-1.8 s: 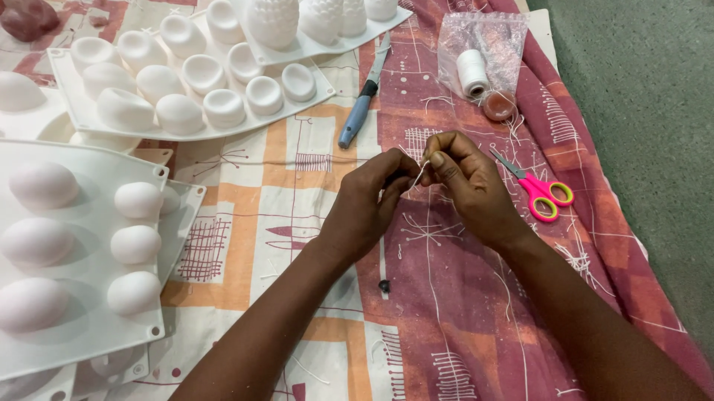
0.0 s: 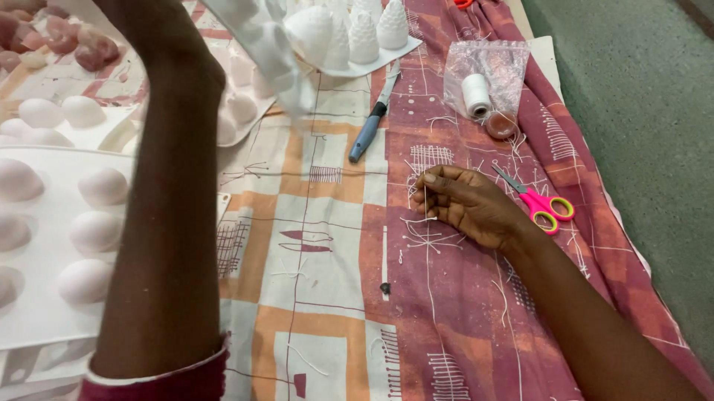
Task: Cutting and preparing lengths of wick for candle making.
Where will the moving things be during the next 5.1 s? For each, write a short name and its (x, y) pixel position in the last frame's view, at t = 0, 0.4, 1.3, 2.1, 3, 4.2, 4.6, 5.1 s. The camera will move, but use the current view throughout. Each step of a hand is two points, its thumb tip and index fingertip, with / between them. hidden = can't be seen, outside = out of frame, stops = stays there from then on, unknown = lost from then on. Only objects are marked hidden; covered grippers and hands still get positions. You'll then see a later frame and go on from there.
white silicone mold with fifteen round cavities: (259, 50) (270, 88) (296, 183) (325, 183) stops
blue-handled knife: (376, 114) (376, 114) (536, 29) (509, 60) stops
long metal needle: (426, 198) hidden hidden hidden (420, 172) (448, 178) (448, 175) (430, 129)
short length of white wick: (426, 214) hidden hidden hidden (431, 189) (461, 197) (456, 198) (445, 183)
left hand: outside outside (344, 117)/(346, 123) (389, 146)/(410, 118) (376, 150)/(391, 127) (397, 155)/(412, 129) (401, 158)/(416, 130) (406, 166)/(422, 144)
right hand: (432, 176)/(421, 184) (402, 158)/(404, 156) (505, 85)/(509, 78) (452, 149)/(442, 150) (441, 169)/(435, 170) (465, 175)/(454, 186) (463, 182)/(459, 191) (486, 135)/(485, 130)

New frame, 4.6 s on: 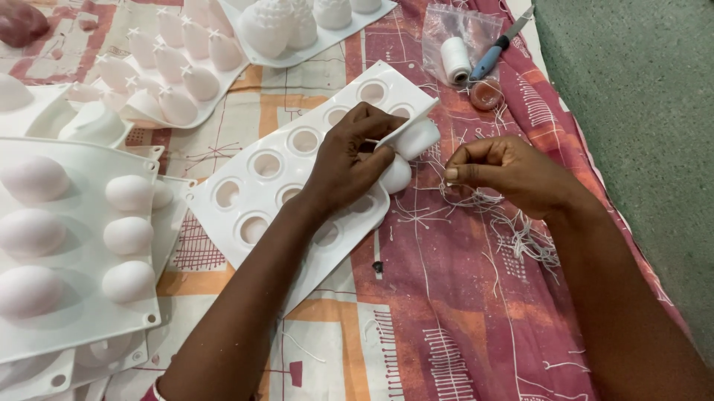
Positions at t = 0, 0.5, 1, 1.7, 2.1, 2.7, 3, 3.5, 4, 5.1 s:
white silicone mold with fifteen round cavities: (309, 178) (302, 182) stops
long metal needle: (436, 166) (417, 118) (417, 124) (418, 95) (421, 85) (446, 54) hidden hidden hidden hidden
short length of white wick: (445, 189) (434, 175) (430, 177) hidden hidden hidden hidden (420, 156) (423, 151) (426, 150)
left hand: (387, 150)/(402, 119) (393, 158)/(409, 134) (391, 163)/(410, 139) (386, 156)/(407, 132) (385, 157)/(407, 131) (386, 157)/(407, 135) (385, 156)/(405, 131) (386, 152)/(403, 125) stops
right hand: (452, 174)/(447, 182) (477, 124)/(474, 118) (413, 116)/(414, 120) (411, 70)/(414, 81) (415, 59)/(417, 71) (454, 22)/(449, 36) (482, 72)/(471, 70) (428, 169)/(437, 150) (426, 153)/(432, 148) (431, 157)/(431, 152)

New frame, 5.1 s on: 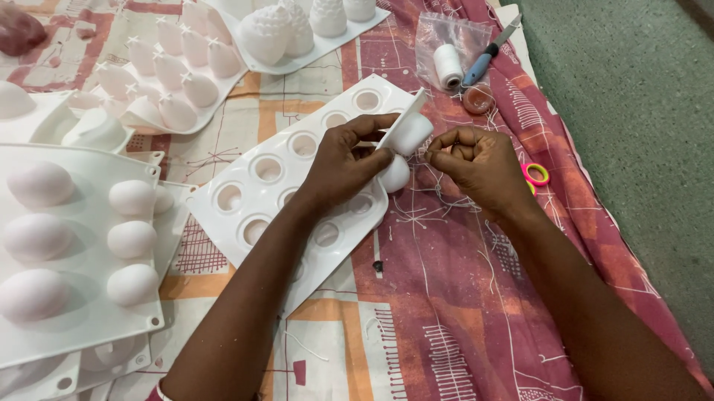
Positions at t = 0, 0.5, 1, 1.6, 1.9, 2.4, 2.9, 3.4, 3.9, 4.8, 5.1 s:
white silicone mold with fifteen round cavities: (308, 184) (317, 182) (306, 183) (282, 174) (297, 171) (315, 182) stops
long metal needle: hidden hidden hidden hidden hidden hidden (366, 127) (381, 117) outside (423, 119) (424, 120)
short length of white wick: hidden hidden hidden hidden hidden hidden (380, 206) (396, 176) (420, 160) (429, 108) (427, 106)
left hand: (391, 154)/(402, 122) (403, 159)/(407, 131) (383, 151)/(377, 121) (346, 125)/(359, 94) (386, 140)/(394, 124) (391, 133)/(391, 109) (338, 109)/(341, 104) (379, 112)/(378, 103) outside (422, 121)/(420, 115) (419, 120)/(417, 115)
right hand: (431, 157)/(430, 153) (491, 127)/(478, 142) (489, 147)/(478, 154) (417, 191)/(414, 191) (442, 160)/(424, 157) (434, 148)/(423, 135) (387, 203)/(390, 194) (403, 175)/(406, 178) (426, 160)/(420, 148) (432, 115)/(435, 109) (437, 109)/(442, 107)

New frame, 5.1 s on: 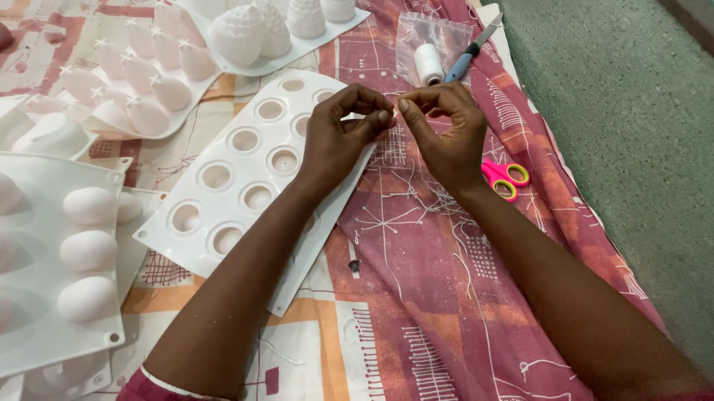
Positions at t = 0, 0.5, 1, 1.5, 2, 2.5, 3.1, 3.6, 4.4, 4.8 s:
short length of white wick: (395, 99) (389, 98) (390, 101) (399, 97) (416, 94) (397, 106) stops
left hand: (388, 114)/(386, 109) (387, 115)/(388, 109) (382, 109)/(384, 102) (382, 111)/(375, 107) (403, 127)/(399, 120) (394, 121)/(395, 114) (393, 124)/(391, 116) (394, 124)/(392, 115) stops
right hand: (405, 103)/(409, 100) (394, 93)/(399, 89) (395, 108)/(399, 101) (428, 91)/(423, 85) (427, 82)/(428, 75) (399, 112)/(406, 107) (396, 114)/(402, 106) (399, 115)/(404, 106) stops

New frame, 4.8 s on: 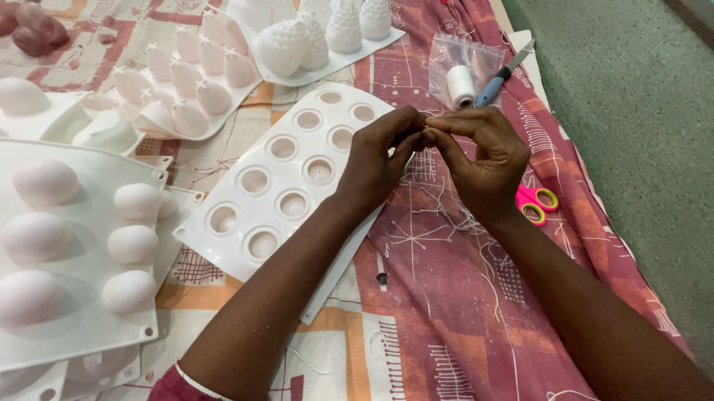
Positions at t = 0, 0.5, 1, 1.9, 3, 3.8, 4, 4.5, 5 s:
short length of white wick: (426, 120) (425, 121) (430, 127) (441, 146) (424, 132) (421, 125) (420, 124) (421, 132) (419, 132)
left hand: (424, 135)/(423, 127) (422, 134)/(418, 127) (412, 144)/(423, 128) (423, 133)/(421, 117) (418, 135)/(413, 127) (419, 139)/(424, 127) (418, 139)/(420, 126) (416, 146)/(426, 128) (417, 147)/(427, 129)
right hand: (430, 133)/(436, 120) (428, 134)/(435, 123) (432, 132)/(444, 132) (440, 121)/(431, 125) (432, 133)/(428, 137) (424, 133)/(429, 128) stops

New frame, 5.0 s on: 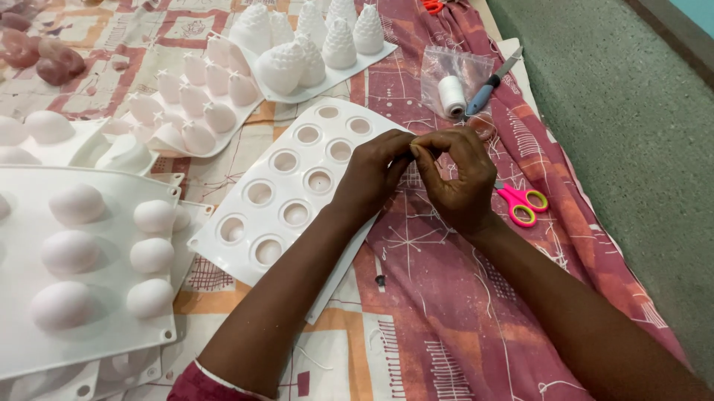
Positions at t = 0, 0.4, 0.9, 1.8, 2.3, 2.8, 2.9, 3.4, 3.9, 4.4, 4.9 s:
white silicone mold with fifteen round cavities: (308, 197) (308, 197) (308, 197) (308, 197) (308, 197) (308, 197) (308, 197) (308, 197) (308, 197) (292, 183) (293, 181)
long metal needle: hidden hidden hidden hidden hidden (420, 145) (419, 144) (406, 132) (419, 127) (464, 119) (446, 112)
short length of white wick: (412, 145) hidden hidden (419, 141) (418, 142) (421, 140) (420, 139) (414, 130) (427, 120) (448, 103) (441, 114)
left hand: (412, 158)/(420, 141) (418, 158)/(425, 140) (419, 163)/(428, 149) (421, 156)/(423, 145) (422, 162)/(424, 151) (413, 143)/(416, 134) (412, 141)/(410, 135) (397, 114)/(401, 116) (386, 108)/(386, 106) (389, 173)/(377, 116) (356, 119)/(340, 119)
right hand: (416, 147)/(423, 142) (417, 153)/(424, 145) (422, 157)/(425, 147) (424, 152)/(425, 142) (424, 152)/(425, 143) (426, 145)/(425, 138) (424, 147)/(423, 140) (411, 143)/(412, 131) (427, 123)/(442, 110) (456, 122)/(453, 97) (446, 117)/(440, 116)

